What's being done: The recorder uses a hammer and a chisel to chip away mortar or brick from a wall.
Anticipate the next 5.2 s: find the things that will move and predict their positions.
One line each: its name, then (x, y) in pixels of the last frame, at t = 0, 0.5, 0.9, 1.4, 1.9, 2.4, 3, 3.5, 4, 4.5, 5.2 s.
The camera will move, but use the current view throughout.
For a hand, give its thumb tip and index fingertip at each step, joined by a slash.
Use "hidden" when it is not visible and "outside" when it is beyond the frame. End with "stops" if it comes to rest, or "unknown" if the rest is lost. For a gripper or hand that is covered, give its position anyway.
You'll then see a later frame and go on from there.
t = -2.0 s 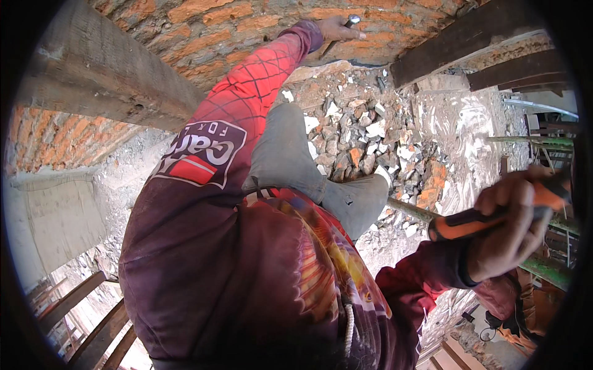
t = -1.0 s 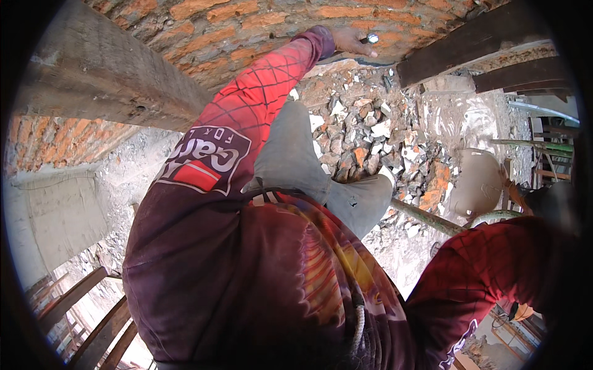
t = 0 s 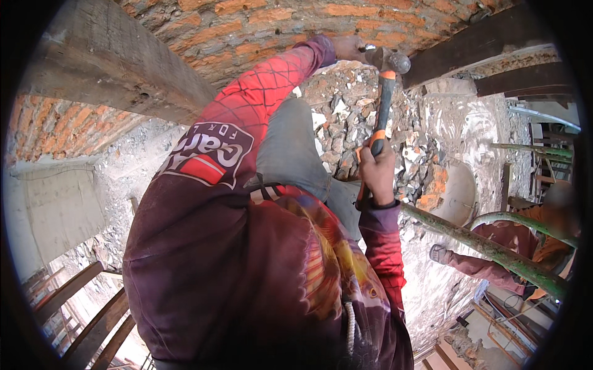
hammer with orange and black handle: (381, 125) (398, 118) (414, 112) (542, 213) (363, 163) (357, 169) stops
steel chisel: (361, 50) (367, 51) (368, 41) (360, 39) (359, 48) (313, 138) (312, 136) (313, 128) (311, 133) stops
left hand: (370, 63)/(360, 61) (376, 67)/(364, 59) (379, 56)/(368, 53) (370, 52)/(359, 48) (374, 60)/(360, 60) (318, 157)/(313, 147) (315, 157)/(311, 145) (311, 151)/(311, 143) (313, 157)/(309, 145) (310, 151)/(311, 144) (311, 150)/(313, 144)

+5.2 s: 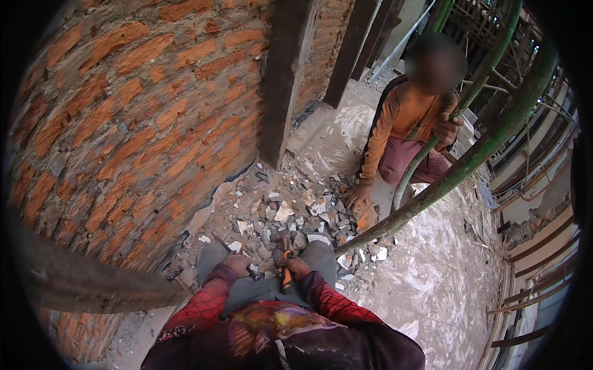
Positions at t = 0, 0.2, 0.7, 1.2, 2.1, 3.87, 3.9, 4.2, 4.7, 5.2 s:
steel chisel: (239, 261) (237, 258) (237, 259) (237, 257) (238, 259) (237, 258) (238, 261) (236, 260) (236, 250) (211, 218)
left hand: (248, 272)/(247, 267) (246, 272)/(247, 267) (250, 273)/(245, 269) (253, 268)/(249, 264) (249, 271)/(250, 265) (250, 274)/(246, 268) (248, 273)/(246, 268) (246, 273)/(246, 269) (252, 253)/(246, 253) (220, 210)/(220, 220)

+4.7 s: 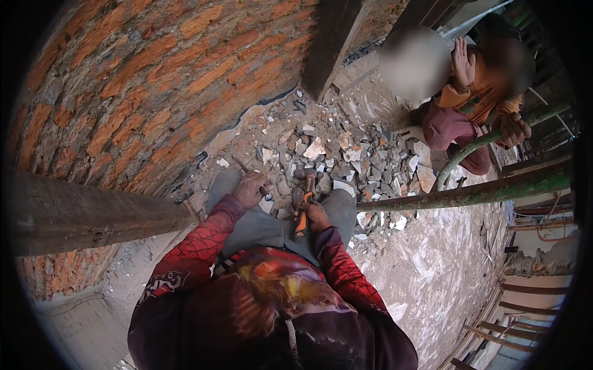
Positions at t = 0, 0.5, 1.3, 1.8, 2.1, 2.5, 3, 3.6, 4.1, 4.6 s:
hammer with orange and black handle: (306, 198) (307, 201) (308, 200) (320, 202) (358, 194) (433, 183) (308, 140) (552, 154) (389, 137) (310, 134)
steel chisel: (254, 181) (233, 143) (233, 166) (231, 78) (248, 72) (257, 78) (264, 85) (270, 77) (269, 78) (278, 85)
left hand: (270, 188)/(264, 187) (245, 136)/(243, 146) (242, 153)/(245, 165) (247, 65)/(243, 81) (269, 67)/(265, 72) (278, 81)/(273, 57) (285, 95)/(280, 91) (288, 80)/(287, 65) (285, 88)/(275, 88) (288, 98)/(276, 96)
right hand: (299, 203)/(300, 202) (302, 202)/(301, 203) (301, 201)/(301, 203) (320, 217)/(319, 206) (340, 236)/(345, 213) (398, 199)/(402, 183) (308, 162)/(311, 156) (544, 129)/(531, 113) (368, 171)/(371, 157) (315, 150)/(321, 146)

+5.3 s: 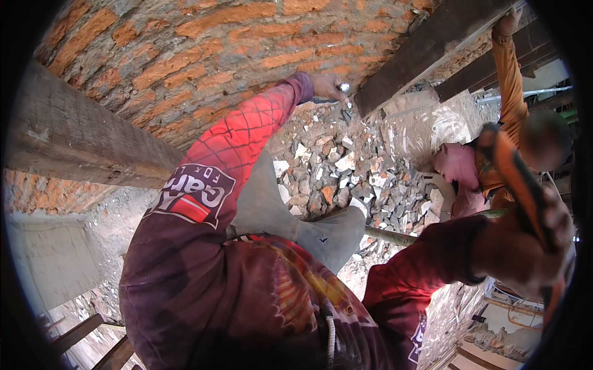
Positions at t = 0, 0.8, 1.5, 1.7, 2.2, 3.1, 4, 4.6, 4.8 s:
hammer with orange and black handle: (554, 254) (565, 199) (558, 225) (479, 183) (545, 243) (362, 199) (330, 219) stops
steel chisel: (337, 89) (341, 86) (338, 84) (336, 84) (332, 82) (315, 149) (292, 80) (295, 101) (287, 100)
left hand: (346, 103)/(333, 97) (349, 101)/(338, 96) (349, 98)/(340, 95) (341, 100)/(334, 95) (343, 97)/(335, 94) (328, 163)/(313, 158) (311, 80)/(299, 88) (315, 99)/(301, 104) (304, 93)/(296, 102)
right hand: (568, 241)/(562, 225) (566, 205)/(562, 189) (562, 229)/(563, 217) (408, 147)/(412, 144) (539, 234)/(544, 204) (350, 214)/(354, 211) (328, 227)/(325, 226) stops

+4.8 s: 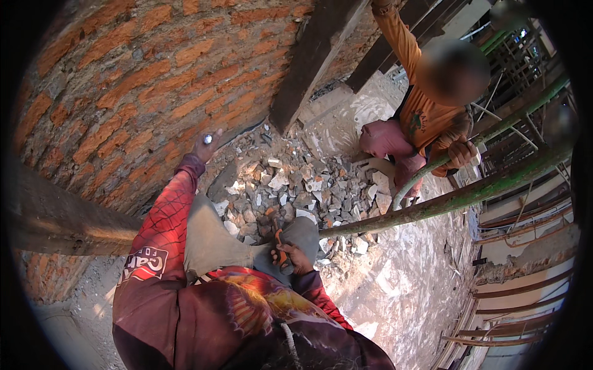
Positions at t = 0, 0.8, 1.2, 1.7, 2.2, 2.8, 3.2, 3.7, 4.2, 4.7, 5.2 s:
hammer with orange and black handle: (279, 238) (278, 240) (274, 235) (315, 176) (259, 176) (399, 150) (298, 156) (258, 172) (446, 129) (262, 176) (416, 135)
steel chisel: (206, 143) (210, 126) (213, 129) (219, 127) (224, 130) (225, 130) (228, 126) (235, 129) (229, 130) (230, 134) (225, 133)
left hand: (218, 131)/(215, 142) (219, 125)/(214, 129) (217, 128)/(213, 122) (224, 133)/(220, 128) (229, 135)/(227, 129) (229, 136)/(228, 128) (232, 132)/(231, 126) (237, 137)/(236, 127) (234, 137)/(233, 126) (239, 135)/(237, 128) (230, 140)/(228, 131)
right hand: (279, 245)/(278, 244) (274, 243)/(271, 243) (270, 231)/(269, 230) (309, 200)/(315, 166) (257, 194)/(263, 187) (382, 122)/(383, 115) (286, 180)/(287, 178) (253, 194)/(253, 191) (456, 111)/(467, 91) (264, 201)/(266, 200) (374, 111)/(379, 104)

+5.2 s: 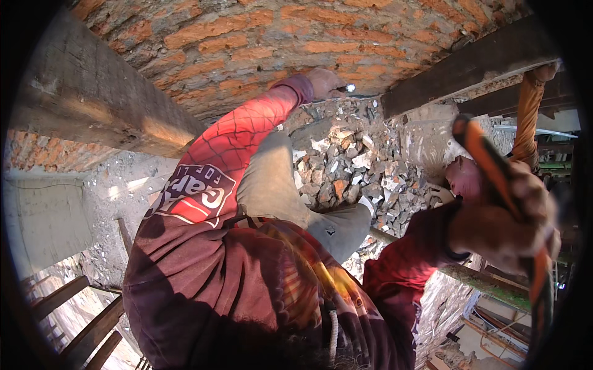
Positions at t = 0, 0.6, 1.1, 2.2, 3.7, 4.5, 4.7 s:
hammer with orange and black handle: (533, 240) (535, 234) (506, 282) (472, 227) (485, 228) (473, 203) (378, 167)
steel chisel: (341, 89) (337, 90) (358, 82) (371, 99) (368, 93) (365, 90) (364, 87)
left hand: (343, 99)/(344, 88) (341, 98)/(336, 88) (362, 92)/(359, 84) (368, 106)/(371, 99) (367, 102)/(368, 93) (367, 99)/(366, 90) (368, 91)/(368, 81)
right hand: (524, 198)/(527, 193) (534, 210)/(541, 202) (513, 267)/(527, 263) (464, 192)/(469, 193) (471, 181)/(476, 177) (429, 156)/(434, 150) (365, 184)/(364, 184)

